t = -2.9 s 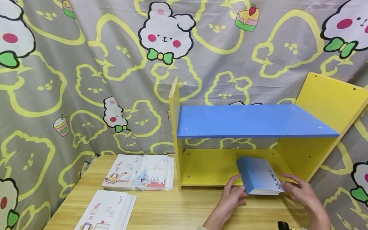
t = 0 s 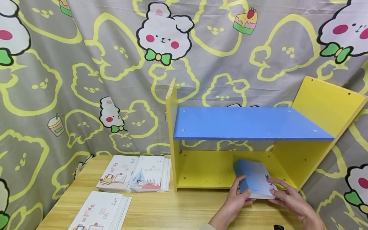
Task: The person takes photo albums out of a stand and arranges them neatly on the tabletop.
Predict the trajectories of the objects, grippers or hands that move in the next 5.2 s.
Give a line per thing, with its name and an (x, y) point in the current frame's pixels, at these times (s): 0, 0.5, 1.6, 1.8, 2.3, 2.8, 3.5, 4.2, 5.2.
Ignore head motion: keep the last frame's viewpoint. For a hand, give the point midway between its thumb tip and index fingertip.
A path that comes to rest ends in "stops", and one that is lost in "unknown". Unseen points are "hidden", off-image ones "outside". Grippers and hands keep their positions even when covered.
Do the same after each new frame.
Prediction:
blue Polaroid photo album: (254, 178) (254, 179) (256, 179) (256, 179) (257, 178) (259, 177) (259, 175) (264, 175) (271, 173)
left hand: (250, 185) (250, 188) (249, 189) (249, 189) (248, 189) (250, 188) (251, 188) (255, 189) (262, 191)
right hand: (272, 187) (270, 187) (269, 185) (270, 184) (272, 182) (275, 181) (277, 179) (284, 180) (296, 181)

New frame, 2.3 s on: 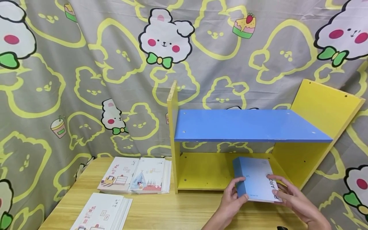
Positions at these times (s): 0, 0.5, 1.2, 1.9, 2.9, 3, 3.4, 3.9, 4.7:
blue Polaroid photo album: (256, 180) (258, 178) (259, 176) (264, 176) (270, 174) (270, 173) (260, 164) (249, 159) (238, 157)
left hand: (248, 190) (250, 188) (251, 188) (254, 190) (261, 191) (260, 190) (250, 184) (235, 176) (222, 174)
right hand: (272, 183) (275, 182) (277, 180) (284, 181) (295, 182) (294, 181) (284, 172) (270, 166) (257, 166)

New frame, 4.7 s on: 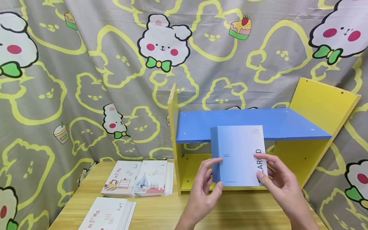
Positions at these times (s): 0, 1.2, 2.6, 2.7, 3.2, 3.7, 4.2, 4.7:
blue Polaroid photo album: (239, 156) (230, 154) (220, 155) (218, 155) (215, 157) (211, 156) (206, 154) (203, 152)
left hand: (224, 173) (213, 172) (201, 172) (200, 172) (196, 174) (192, 172) (186, 170) (183, 169)
right hand: (258, 165) (250, 166) (238, 167) (237, 167) (233, 169) (229, 167) (224, 166) (222, 165)

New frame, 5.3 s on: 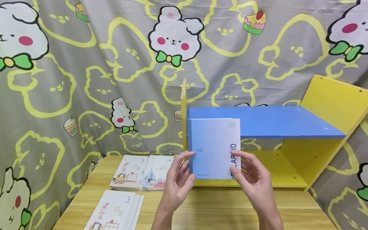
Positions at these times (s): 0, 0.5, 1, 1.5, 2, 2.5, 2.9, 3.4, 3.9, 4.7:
blue Polaroid photo album: (214, 148) (212, 148) (210, 149) (203, 152) (199, 153) (196, 154) (193, 155) (190, 155) (183, 159) (177, 159)
left hand: (194, 165) (192, 165) (189, 165) (184, 167) (179, 168) (176, 170) (174, 170) (169, 171) (162, 170) (156, 170)
right hand: (233, 162) (231, 163) (227, 163) (222, 164) (217, 166) (214, 167) (211, 169) (208, 170) (202, 172) (196, 173)

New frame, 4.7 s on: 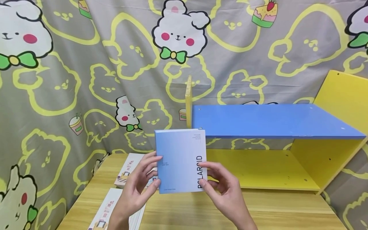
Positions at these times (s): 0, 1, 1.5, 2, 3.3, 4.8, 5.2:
blue Polaroid photo album: (181, 160) (176, 164) (173, 166) (172, 168) (167, 173) (166, 177) (165, 180)
left hand: (159, 171) (154, 173) (150, 175) (150, 176) (146, 178) (150, 181) (149, 183)
right hand: (200, 175) (195, 176) (193, 176) (192, 176) (185, 179) (183, 180) (180, 183)

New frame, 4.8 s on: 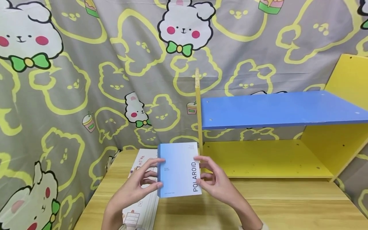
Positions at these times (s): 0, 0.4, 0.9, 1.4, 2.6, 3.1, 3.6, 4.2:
blue Polaroid photo album: (179, 169) (177, 172) (178, 177) (177, 182) (177, 190) (177, 195) (176, 202) (174, 204)
left hand: (163, 174) (162, 176) (164, 179) (163, 182) (163, 190) (163, 194) (162, 200) (162, 203)
right hand: (195, 171) (192, 174) (193, 179) (192, 185) (192, 192) (191, 198) (190, 202) (189, 204)

